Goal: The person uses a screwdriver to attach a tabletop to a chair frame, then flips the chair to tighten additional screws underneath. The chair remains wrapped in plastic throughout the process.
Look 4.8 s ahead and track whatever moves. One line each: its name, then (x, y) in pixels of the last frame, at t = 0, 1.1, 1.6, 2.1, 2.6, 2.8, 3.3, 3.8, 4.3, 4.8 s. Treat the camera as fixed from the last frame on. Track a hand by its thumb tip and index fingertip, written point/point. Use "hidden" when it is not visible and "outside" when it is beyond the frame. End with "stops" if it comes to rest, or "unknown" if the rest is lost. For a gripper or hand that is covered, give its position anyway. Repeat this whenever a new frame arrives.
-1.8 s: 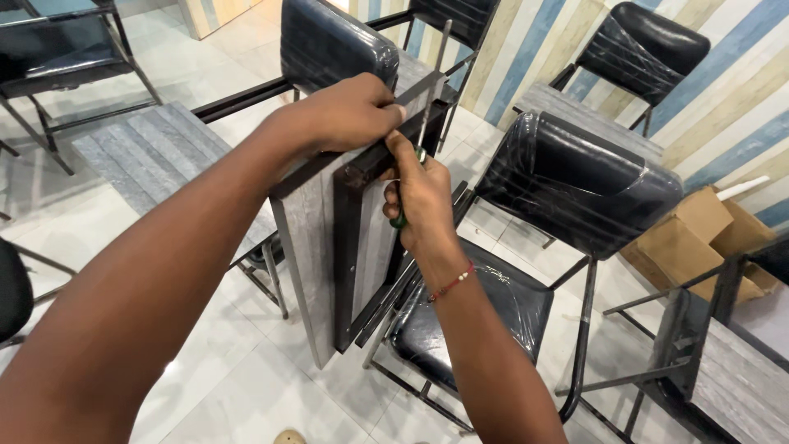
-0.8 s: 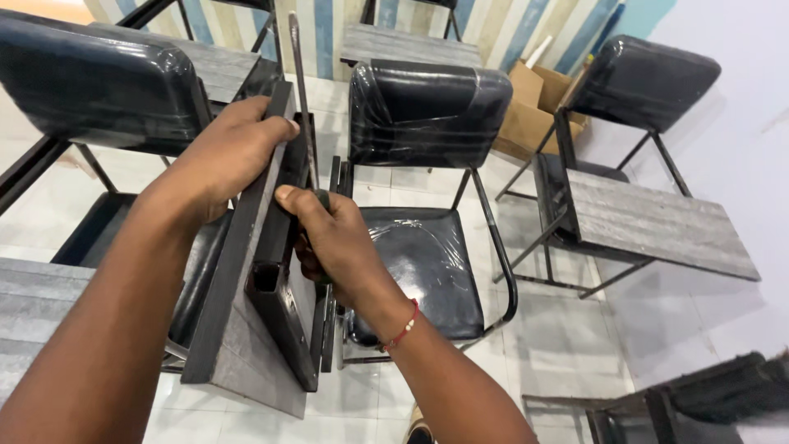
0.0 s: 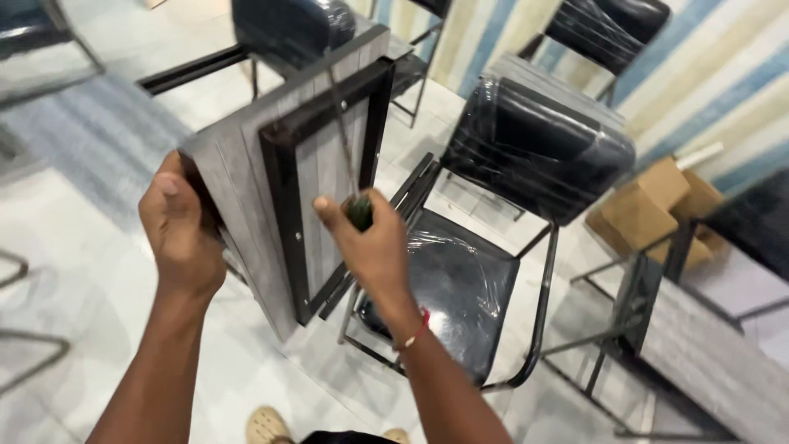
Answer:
green-handled screwdriver: (354, 191) (371, 312) (374, 312) (386, 286) (384, 280) (379, 284) (377, 285) (375, 288) (372, 287) (380, 282)
left hand: (180, 173)/(230, 146) (300, 235)/(310, 236) (308, 236)/(315, 233) (286, 228)/(296, 225) (276, 232)/(285, 224) (272, 230)/(286, 220) (299, 230)/(306, 225) (297, 234)/(305, 229) (297, 231)/(307, 229) (289, 230)/(296, 220)
right hand: (316, 203)/(350, 231) (383, 332)/(376, 302) (386, 335)/(380, 302) (418, 284)/(387, 287) (403, 305)/(379, 274) (400, 312)/(378, 274) (408, 304)/(385, 289) (402, 307)/(380, 287) (400, 326)/(380, 293) (398, 293)/(378, 280)

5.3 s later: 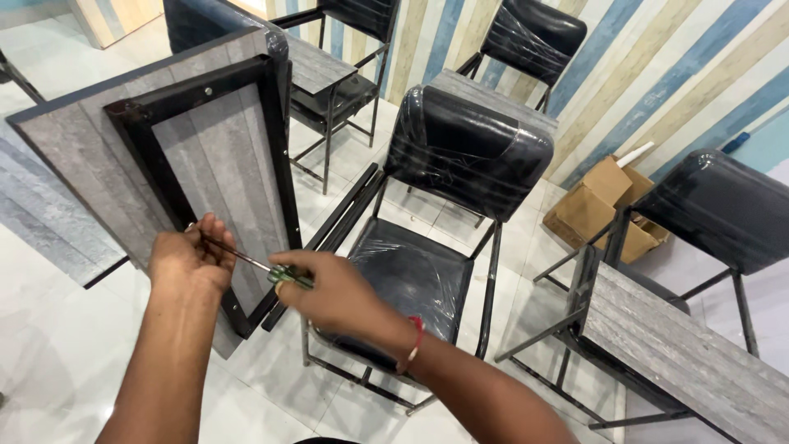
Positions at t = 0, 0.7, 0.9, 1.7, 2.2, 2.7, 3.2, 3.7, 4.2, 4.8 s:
right hand: (285, 287)/(272, 257) (293, 288)/(280, 264) (298, 277)/(285, 272) (290, 285)/(279, 294) (289, 281)/(286, 285) (302, 284)/(291, 269) (303, 282)/(279, 304) (282, 302)/(272, 264) (294, 293)/(276, 283) (293, 293)/(271, 277)

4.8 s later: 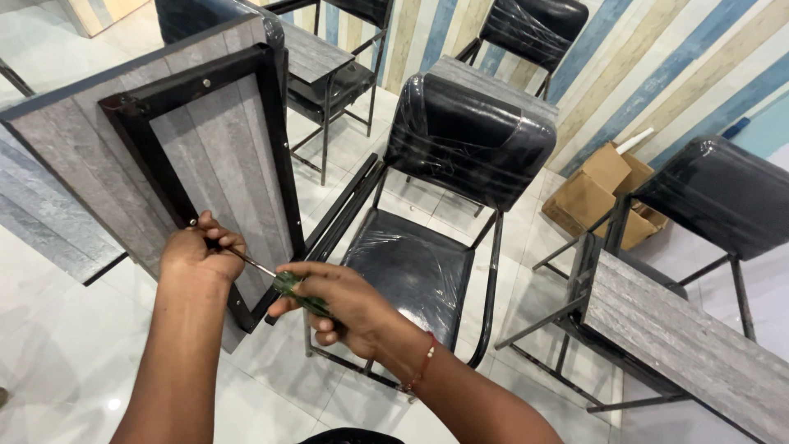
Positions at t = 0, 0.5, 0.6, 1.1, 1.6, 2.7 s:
left hand: (200, 231)/(205, 215) (201, 229)/(201, 216) (201, 227)/(201, 214) (204, 226)/(207, 211) (196, 227)/(212, 211) (203, 220)/(219, 205)
right hand: (299, 290)/(276, 274) (296, 284)/(275, 273) (301, 279)/(272, 272) (278, 305)/(262, 264) (282, 298)/(276, 273) (290, 299)/(279, 266)

